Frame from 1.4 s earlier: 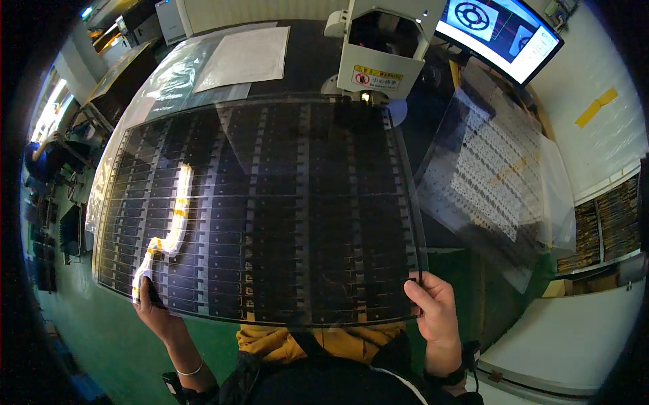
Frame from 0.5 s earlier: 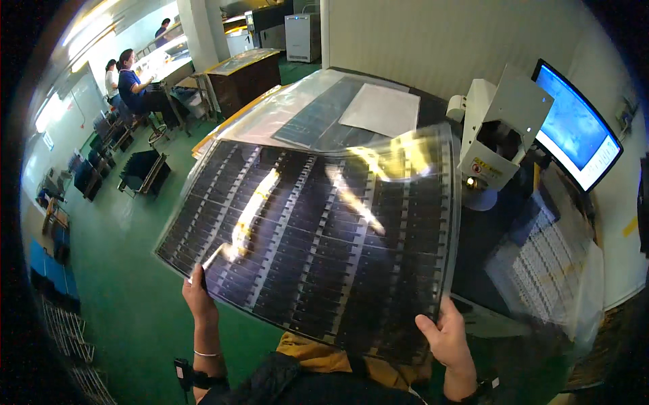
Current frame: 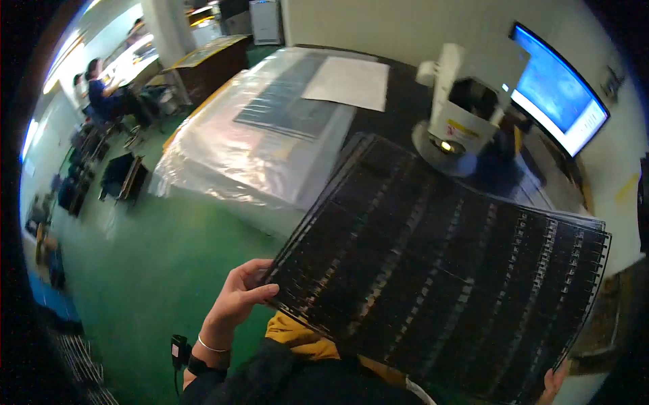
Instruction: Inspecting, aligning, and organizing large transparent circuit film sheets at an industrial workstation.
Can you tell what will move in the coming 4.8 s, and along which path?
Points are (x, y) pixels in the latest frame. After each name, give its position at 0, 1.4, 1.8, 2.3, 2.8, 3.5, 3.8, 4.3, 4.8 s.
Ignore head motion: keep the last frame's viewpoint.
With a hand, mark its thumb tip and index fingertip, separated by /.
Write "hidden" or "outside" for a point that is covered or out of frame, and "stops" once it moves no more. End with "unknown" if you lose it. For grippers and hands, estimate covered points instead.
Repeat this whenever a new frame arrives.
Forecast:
large black striped circuit film sheets: (438, 278) (475, 262) (474, 260) (476, 260) (475, 259) (476, 260) (472, 265) (479, 265) (477, 244)
left hand: (277, 286)/(278, 265) (325, 252)/(319, 255) (327, 250)/(321, 254) (330, 251)/(323, 254) (331, 248)/(324, 252) (332, 248)/(325, 252) (325, 246)/(321, 254) (326, 268)/(327, 258) (323, 277)/(321, 269)
right hand: (556, 361)/(565, 338) (559, 372)/(564, 357) (559, 370)/(564, 355) (558, 371)/(563, 356) (559, 369)/(564, 354) (558, 372)/(563, 357) (554, 376)/(560, 360) (554, 372)/(561, 356) (561, 358)/(566, 344)

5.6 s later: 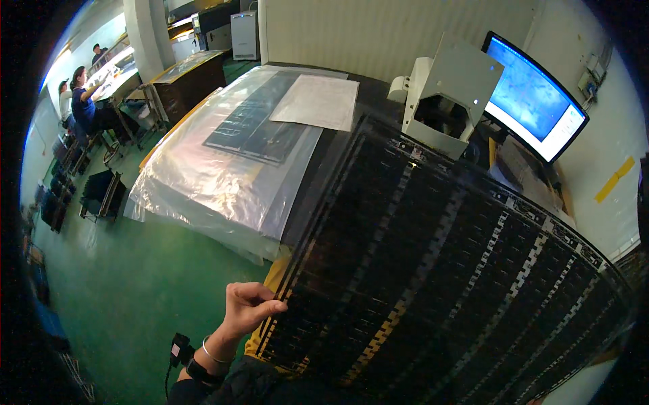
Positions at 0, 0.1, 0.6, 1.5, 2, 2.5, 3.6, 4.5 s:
large black striped circuit film sheets: (446, 278) (448, 277) (432, 225) (445, 305) (452, 303) (455, 290) (458, 283) (460, 300)
left hand: (285, 304)/(272, 305) (285, 302)/(274, 302) (257, 286)/(255, 260) (300, 293)/(302, 275) (323, 286)/(324, 279) (327, 271)/(323, 274) (326, 262)/(326, 266) (331, 284)/(336, 282)
right hand: (548, 363)/(552, 348) (549, 363)/(553, 347) (545, 358)/(548, 340) (549, 387)/(554, 370) (552, 390)/(559, 372) (562, 387)/(568, 369) unknown

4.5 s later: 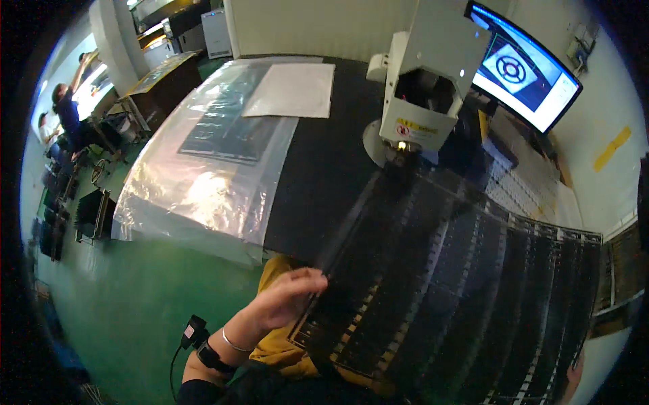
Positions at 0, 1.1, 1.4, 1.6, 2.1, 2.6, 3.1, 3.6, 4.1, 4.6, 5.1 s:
large black striped circuit film sheets: (461, 289) (523, 237) (520, 220) (507, 230) (487, 242) (497, 231) (519, 226) (517, 224) (530, 226) (521, 228) (511, 211)
large clear plastic bag: (208, 164) (208, 164) (208, 164) (208, 164) (196, 172) (199, 164) (216, 149) (218, 146) (215, 152) stops
left hand: (322, 284)/(327, 281) (344, 318)/(359, 300) (253, 252)/(259, 233) (171, 202)/(152, 196) (124, 205)/(129, 208) (180, 190)/(170, 169) (196, 177)/(188, 166) (194, 180)/(186, 168) (325, 301)/(329, 280) (437, 282)/(443, 229) (271, 263)/(268, 250)
right hand: (575, 363)/(582, 344) (482, 288)/(484, 280) (489, 254)/(484, 244) (478, 259)/(467, 247) (443, 280)/(430, 267) (431, 253)/(444, 233) (459, 221)/(463, 203) (458, 217)/(460, 199) (496, 242)/(514, 224) (519, 319)/(515, 319) (506, 321)/(519, 330)

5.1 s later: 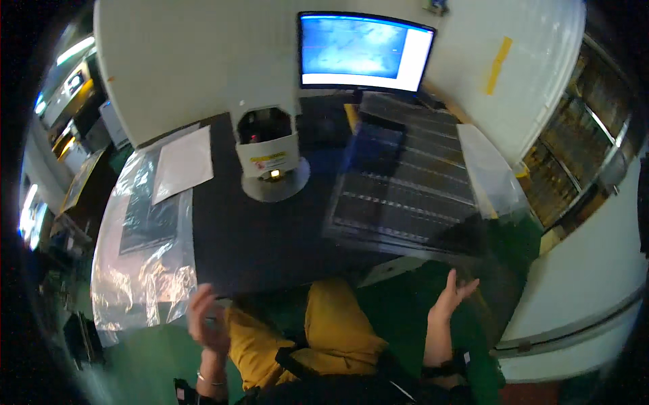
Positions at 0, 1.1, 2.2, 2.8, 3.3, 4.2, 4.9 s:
smaller black gridded circuit film sheets: (150, 208) (147, 216) (140, 242) (134, 347) (107, 205) (198, 230) (197, 232)
large clear plastic bag: (144, 241) (131, 260) (117, 262) (103, 304) stops
left hand: (213, 309)/(205, 299) (149, 275)/(130, 255) (150, 302)/(144, 288) (146, 397)/(142, 391) (121, 353)/(106, 353) (140, 334)/(147, 333) (146, 334)/(153, 333)
right hand: (453, 272)/(474, 273) (352, 247)/(353, 231) (351, 264)/(349, 254) (195, 370)/(160, 357) (137, 222)/(145, 192) (270, 208)/(275, 180) (259, 210)/(257, 191)

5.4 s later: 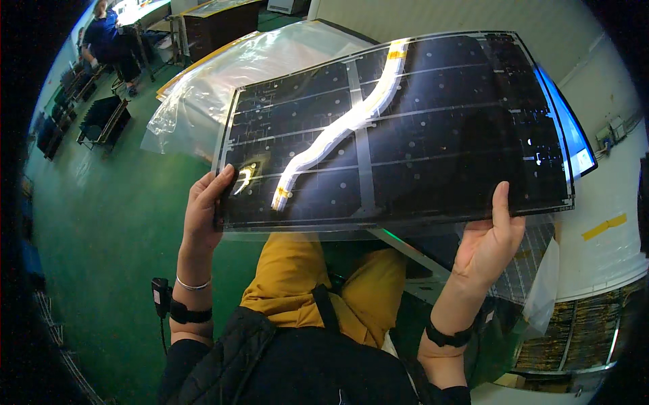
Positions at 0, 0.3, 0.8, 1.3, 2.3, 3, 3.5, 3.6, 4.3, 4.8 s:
smaller black gridded circuit film sheets: (383, 135) (379, 143) (381, 141) (367, 137) (201, 133) (187, 101) (190, 97) (185, 97) (163, 76) (314, 162)
white paper work order: hidden hidden hidden hidden (364, 74) (415, 74) (457, 114) (450, 123) (358, 101) (358, 101)
left hand: (227, 167)/(233, 176) (227, 167)/(234, 174) (228, 168)/(237, 175) (223, 168)/(232, 174) (119, 210)/(124, 206) (129, 196)/(135, 190) (128, 204)/(131, 195) (129, 208)/(128, 198) (111, 213)/(115, 205) (145, 168)/(154, 167)
right hand: (505, 185)/(511, 169) (505, 182)/(511, 167) (506, 182)/(511, 170) (503, 181)/(507, 168) (374, 97)/(402, 98) (455, 138)/(452, 138) (478, 218)/(478, 204) (473, 220)/(473, 205) (397, 153)/(394, 152) (438, 241)/(419, 229)

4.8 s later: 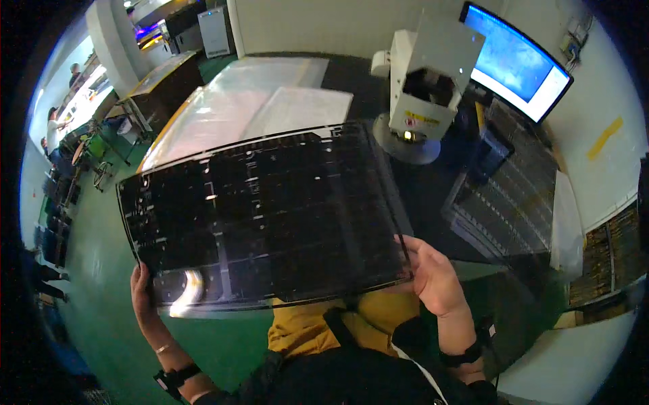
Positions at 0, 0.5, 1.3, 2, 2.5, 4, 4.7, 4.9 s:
large black striped circuit film sheets: (509, 197) (509, 197) (509, 197) (509, 197) (533, 185) (522, 192) (521, 227) (516, 236)
smaller black gridded circuit film sheets: (264, 218) (289, 234) (246, 204) (288, 117) (259, 142) stops
left hand: (141, 262)/(149, 257) (162, 242)/(176, 245) (141, 264)/(140, 249) (276, 174)/(265, 142) (517, 207)/(516, 201) (517, 246)/(526, 239) (465, 248)/(482, 227) (470, 245)/(486, 226)
right hand: (422, 245)/(400, 236) (428, 248)/(425, 251) (436, 283)/(431, 274) (524, 278)/(526, 270) (537, 265)/(543, 257) (542, 236)/(530, 228) (524, 300)/(525, 295) (522, 313)/(523, 311)

